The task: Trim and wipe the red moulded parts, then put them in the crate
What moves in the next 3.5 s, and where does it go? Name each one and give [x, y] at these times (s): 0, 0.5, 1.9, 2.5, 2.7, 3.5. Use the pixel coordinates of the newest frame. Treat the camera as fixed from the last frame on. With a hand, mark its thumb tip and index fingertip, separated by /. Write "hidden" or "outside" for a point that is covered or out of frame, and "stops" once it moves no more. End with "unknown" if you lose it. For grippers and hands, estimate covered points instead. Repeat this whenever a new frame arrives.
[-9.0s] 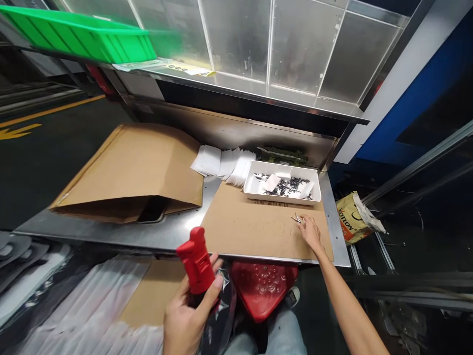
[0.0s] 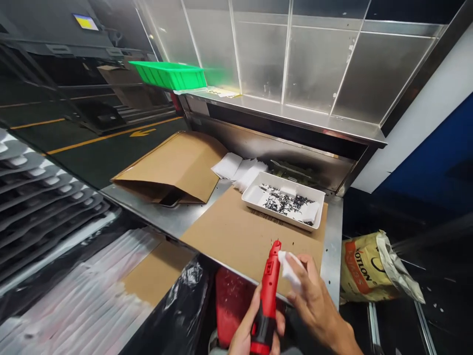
red and black moulded part: hidden [273, 332] [269, 336] [263, 328] stops
white wiping pad: [290, 269] [298, 275] [289, 300] [271, 309] [285, 271] [275, 292]
right hand: [291, 293]/[284, 260] [291, 323]/[274, 309] [284, 346]/[269, 317] [277, 318]/[262, 300] [277, 311]/[264, 298] [276, 320]/[260, 304]

